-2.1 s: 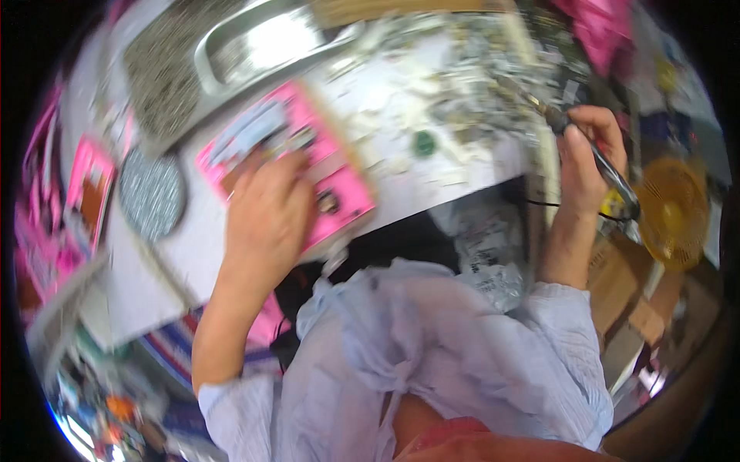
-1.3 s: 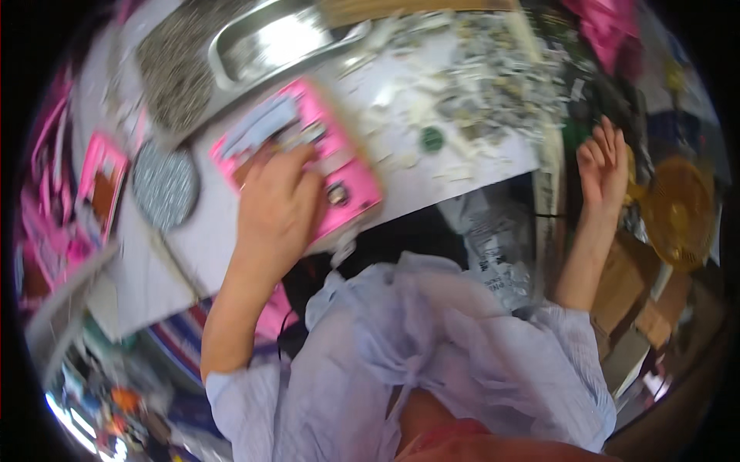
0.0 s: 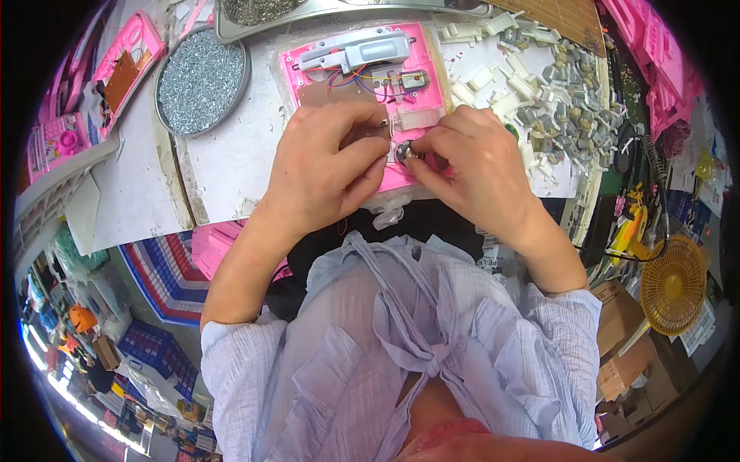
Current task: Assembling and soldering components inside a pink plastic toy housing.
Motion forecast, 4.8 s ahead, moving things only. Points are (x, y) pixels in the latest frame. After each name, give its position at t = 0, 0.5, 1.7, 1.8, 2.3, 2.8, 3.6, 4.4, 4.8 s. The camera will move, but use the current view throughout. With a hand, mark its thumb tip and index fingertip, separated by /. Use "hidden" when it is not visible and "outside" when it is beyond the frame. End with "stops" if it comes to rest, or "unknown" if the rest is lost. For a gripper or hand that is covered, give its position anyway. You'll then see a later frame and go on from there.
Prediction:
pink plastic back cover: hidden hidden hidden hidden hidden hidden hidden (439, 61) (221, 26)
left hand: (373, 160)/(382, 146) (376, 173)/(379, 164) (365, 153)/(386, 133) (366, 154)/(384, 134) (365, 172)/(385, 151) (353, 168)/(377, 147) (365, 147)/(377, 97) (378, 100)/outside (143, 66)/(124, 38)

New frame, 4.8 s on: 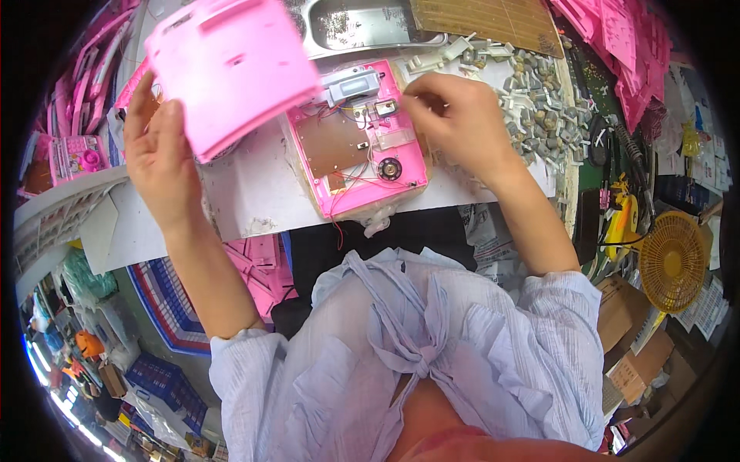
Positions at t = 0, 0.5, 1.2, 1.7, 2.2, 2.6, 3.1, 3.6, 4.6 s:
pink plastic back cover: (234, 72) (205, 88) (205, 88) (205, 88) (205, 88) (198, 78) (170, 102) (220, 106) (354, 140)
left hand: (174, 98)/(155, 73) (266, 93)/(231, 63) (380, 109)/(382, 98) (388, 84)/(399, 67) (180, 85)/(151, 91) (166, 79)/(162, 85) (112, 127)/(115, 115) (142, 130)/(150, 104) (323, 169)/(292, 134)
right hand: (405, 97)/(412, 88) (402, 106)/(416, 106) (404, 111)/(410, 105) (403, 110)/(416, 112) (399, 106)/(416, 107) (403, 97)/(419, 113) (394, 105)/(407, 106) (415, 66)/(409, 47) (407, 158)/(386, 114)

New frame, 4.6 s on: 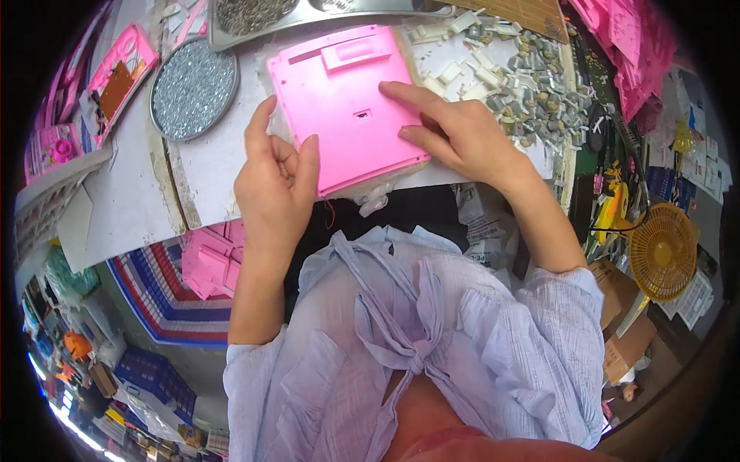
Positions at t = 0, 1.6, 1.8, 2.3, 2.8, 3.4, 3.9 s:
left hand: (315, 141)/(280, 102) (194, 101)/(191, 100) (266, 140)/(254, 117) (342, 172)/(332, 131) (304, 133)/(260, 91) (310, 148)/(282, 92) (296, 119)/(262, 81)
right hand: (407, 131)/(387, 83) (212, 80)/(210, 73) (196, 76)/(197, 69) (400, 50)/(395, 17) (403, 111)/(405, 59) (408, 88)/(402, 57) (403, 86)/(398, 45)

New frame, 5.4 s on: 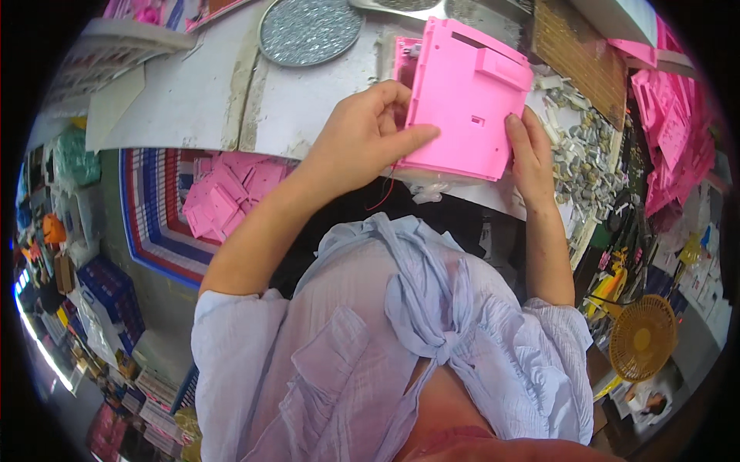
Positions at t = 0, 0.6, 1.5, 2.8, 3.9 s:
pink plastic back cover: (468, 104) (387, 33) (416, 51) (391, 53) (426, 59)
left hand: (420, 140)/(413, 114) (328, 57)/(349, 61) (349, 65)/(378, 59) (323, 68)/(362, 64) (365, 64)/(386, 59)
right hand: (506, 116)/(491, 105) (493, 132)/(495, 111) (492, 149)/(494, 129) (480, 138)/(481, 127) (455, 158)/(456, 133)

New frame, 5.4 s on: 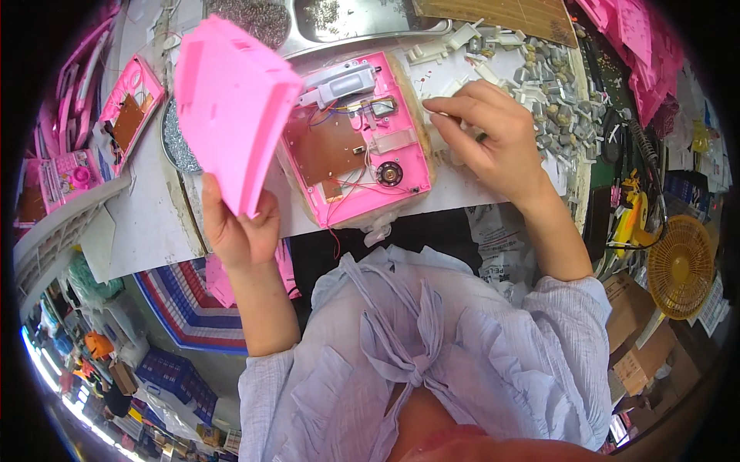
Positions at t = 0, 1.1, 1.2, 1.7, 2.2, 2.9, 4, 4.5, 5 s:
pink plastic back cover: (234, 110) (353, 112) (360, 127) (350, 133) (358, 130) (354, 133) (360, 130) (358, 128) (350, 139)
left hand: (200, 178)/(219, 159) (315, 161)/(259, 106) (325, 170)/(280, 112) (323, 183)/(284, 133) (316, 174)/(280, 120) (325, 183)/(285, 137) (341, 222)/(303, 157) (343, 228)/(308, 188) (205, 132)/(201, 133)
right hand: (435, 123)/(435, 107) (427, 154)/(430, 92) (426, 164)/(427, 107) (422, 167)/(408, 113) (424, 165)/(424, 106) (414, 156)/(391, 107) (344, 189)/(296, 166) (354, 211)/(308, 190) (335, 196)/(305, 184)

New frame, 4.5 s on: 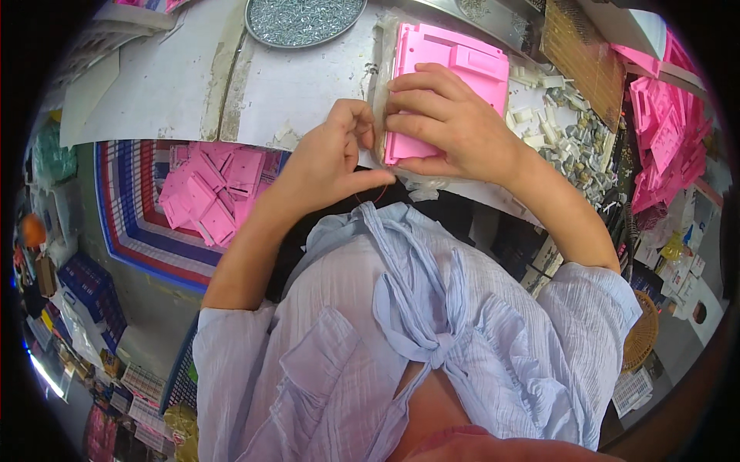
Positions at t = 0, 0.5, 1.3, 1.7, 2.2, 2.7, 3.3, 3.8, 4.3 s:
left hand: (387, 175)/(373, 122) (299, 16)/(292, 15) (398, 48)/(381, 55) (414, 48)/(397, 46) (307, 18)/(295, 10) (270, 8)/(253, 15) (468, 139)/(468, 129) (467, 142)/(470, 133) (462, 151)/(451, 141)
right hand: (410, 164)/(389, 121) (430, 138)/(427, 110) (482, 16)/(482, 12) (505, 51)/(506, 48) outside outside (493, 118)/(494, 103) (595, 78)/(601, 56) unknown

